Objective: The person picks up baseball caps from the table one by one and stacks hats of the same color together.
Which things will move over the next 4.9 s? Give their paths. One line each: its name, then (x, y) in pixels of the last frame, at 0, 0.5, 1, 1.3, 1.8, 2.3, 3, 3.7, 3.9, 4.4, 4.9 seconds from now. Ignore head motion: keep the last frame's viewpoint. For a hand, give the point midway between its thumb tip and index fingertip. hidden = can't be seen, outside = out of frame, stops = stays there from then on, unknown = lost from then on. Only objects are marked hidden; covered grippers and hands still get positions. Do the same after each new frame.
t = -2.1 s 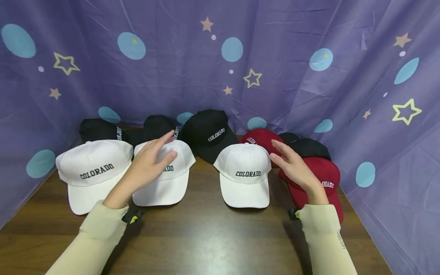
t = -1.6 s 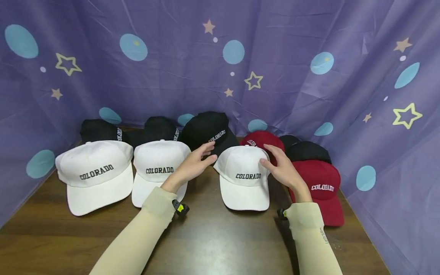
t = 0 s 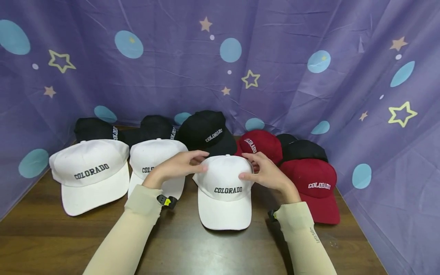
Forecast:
white Colorado baseball cap: (155, 165) (155, 165) (155, 165) (155, 165) (155, 165) (155, 165) (155, 165) (151, 172) (150, 174) (145, 168) hidden
left hand: (203, 161) (198, 168) (196, 168) (196, 168) (189, 156) (155, 137) (142, 138) (139, 143) (138, 145) (141, 143) (145, 139)
right hand: (236, 166) (228, 169) (226, 170) (227, 169) (229, 166) (229, 163) (221, 166) (215, 171) (215, 171) (216, 170) (221, 158)

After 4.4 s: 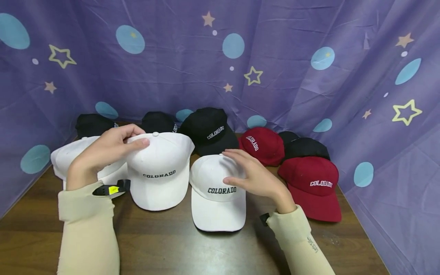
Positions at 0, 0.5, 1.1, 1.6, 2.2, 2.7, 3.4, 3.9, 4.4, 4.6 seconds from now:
white Colorado baseball cap: (159, 170) (176, 165) (211, 182) (213, 186) (218, 189) stops
left hand: (143, 140) (147, 136) (186, 149) (195, 154) (199, 161) (202, 159) stops
right hand: (219, 167) (223, 156) (229, 149) (232, 161) stops

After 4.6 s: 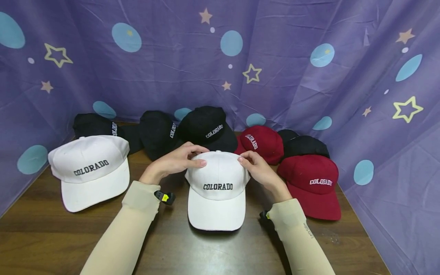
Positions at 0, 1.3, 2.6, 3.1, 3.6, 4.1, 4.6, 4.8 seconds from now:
white Colorado baseball cap: (91, 171) (91, 171) (91, 171) (91, 171) (93, 172) (99, 173) (106, 175) (116, 174)
left hand: (202, 158) (194, 153) (118, 128) (69, 136) (55, 145) unknown
right hand: (234, 159) (238, 156) (231, 158) (216, 169) (195, 183) (196, 186) (201, 182) (205, 177)

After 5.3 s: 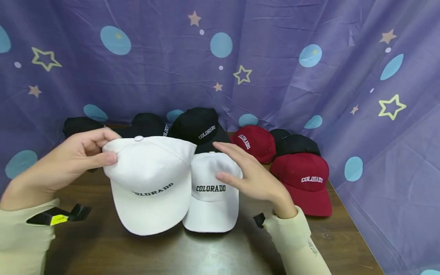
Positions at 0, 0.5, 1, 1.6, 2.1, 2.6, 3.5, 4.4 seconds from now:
white Colorado baseball cap: (151, 183) (187, 189) (201, 192) (207, 190) stops
left hand: (117, 154) (164, 158) (182, 158) (187, 159) (189, 157) (190, 160) stops
right hand: (210, 160) (214, 158) (219, 163) (225, 160) stops

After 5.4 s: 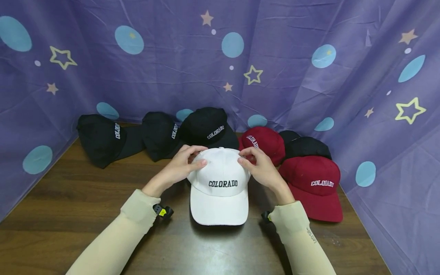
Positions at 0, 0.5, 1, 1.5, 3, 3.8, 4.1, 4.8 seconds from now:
black Colorado baseball cap: (208, 129) (208, 129) (208, 129) (208, 129) (196, 125) (189, 138) (199, 168) (203, 195)
left hand: (202, 156) (200, 156) (191, 146) (180, 131) (187, 108) (164, 107) (174, 136) (185, 160)
right hand: (234, 158) (236, 158) (242, 152) (252, 142) (246, 145) (242, 145) (238, 145) (226, 169)

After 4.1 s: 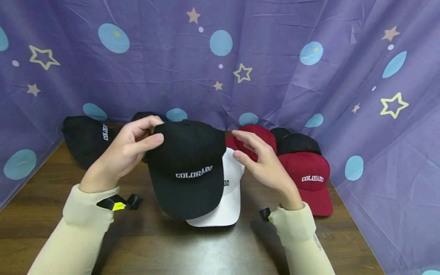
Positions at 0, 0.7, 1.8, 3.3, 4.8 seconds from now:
black Colorado baseball cap: (186, 168) (192, 195) (179, 198) (129, 186) (129, 181)
left hand: (161, 136) (173, 160) (152, 161) (110, 157) (113, 133)
right hand: (228, 144) (215, 168) (199, 165) (149, 160) (170, 143)

